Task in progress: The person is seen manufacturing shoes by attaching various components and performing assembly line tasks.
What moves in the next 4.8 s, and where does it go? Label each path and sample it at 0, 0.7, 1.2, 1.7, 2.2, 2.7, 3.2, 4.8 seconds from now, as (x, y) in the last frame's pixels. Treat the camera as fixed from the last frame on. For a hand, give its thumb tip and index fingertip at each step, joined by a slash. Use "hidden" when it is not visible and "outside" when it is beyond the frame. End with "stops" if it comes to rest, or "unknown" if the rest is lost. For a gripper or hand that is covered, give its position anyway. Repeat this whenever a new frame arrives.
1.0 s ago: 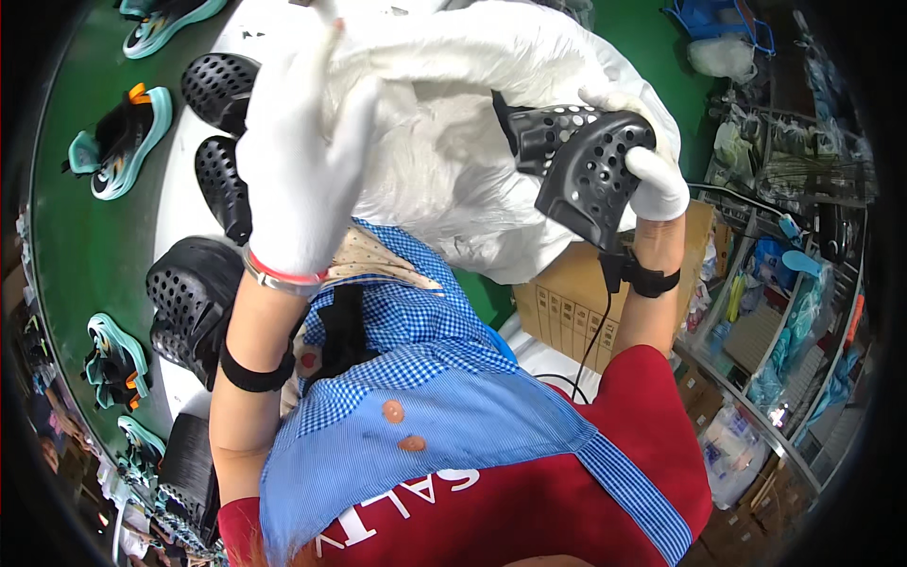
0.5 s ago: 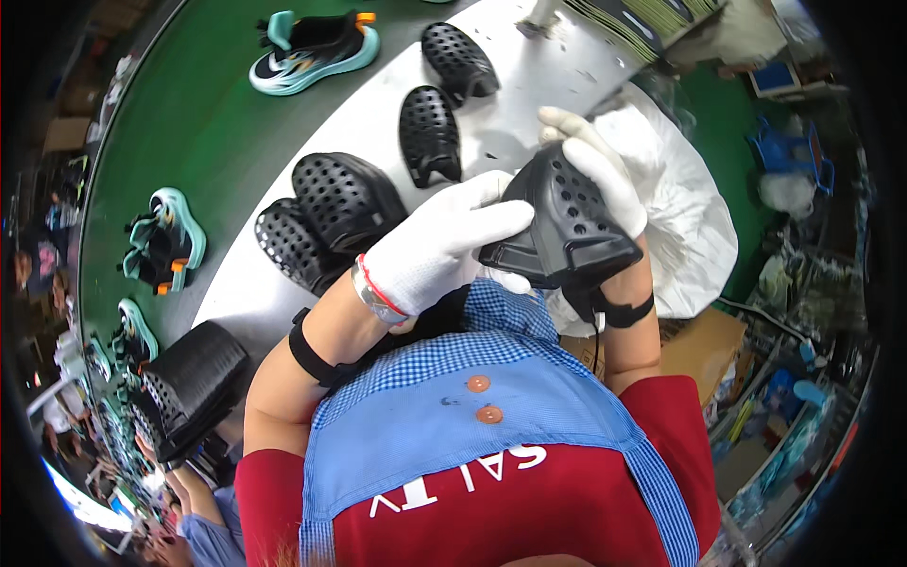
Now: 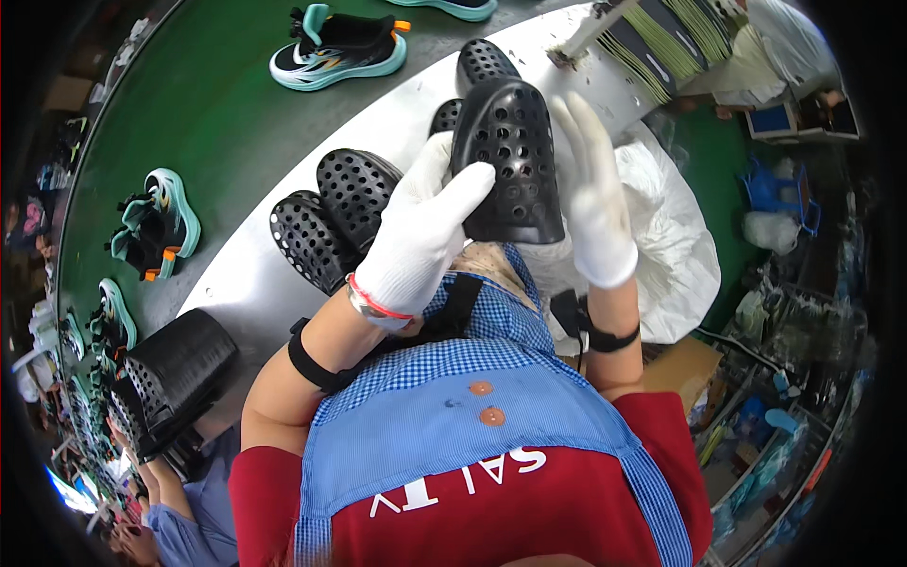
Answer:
black perforated shoe insert: (506, 159) (520, 144) (520, 142) (516, 130) (467, 110) (484, 103) stops
black perforated shoe insert: hidden hidden (477, 154) (358, 109) (392, 120) (461, 130) (513, 64) (391, 93)
left hand: (490, 165)/(498, 143) (464, 151)/(472, 142) (461, 148)/(472, 150) (297, 114)/(319, 102) (335, 122)/(356, 115) (418, 133)/(434, 128) (294, 125)/(289, 91) (318, 69)/(339, 53)
right hand: (572, 187)/(573, 97) (574, 178)/(524, 127) (575, 175)/(516, 134) (513, 169)/(545, 118) (480, 150)/(492, 97) (477, 174)/(479, 113) (527, 90)/(532, 54) (452, 134)/(420, 59)

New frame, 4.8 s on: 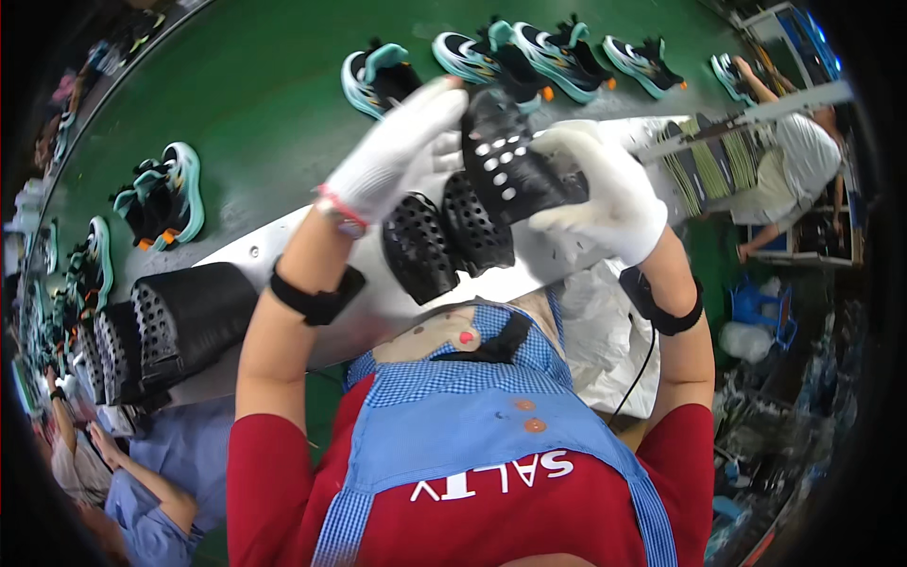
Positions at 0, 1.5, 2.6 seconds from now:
black and teal sneaker: (380, 82) (407, 86) (386, 98)
left hand: (446, 105)/(458, 95) (437, 128)/(421, 119) (432, 136)/(423, 131)
right hand: (545, 214)/(545, 141) (401, 86)/(403, 86) (386, 100)/(397, 93)

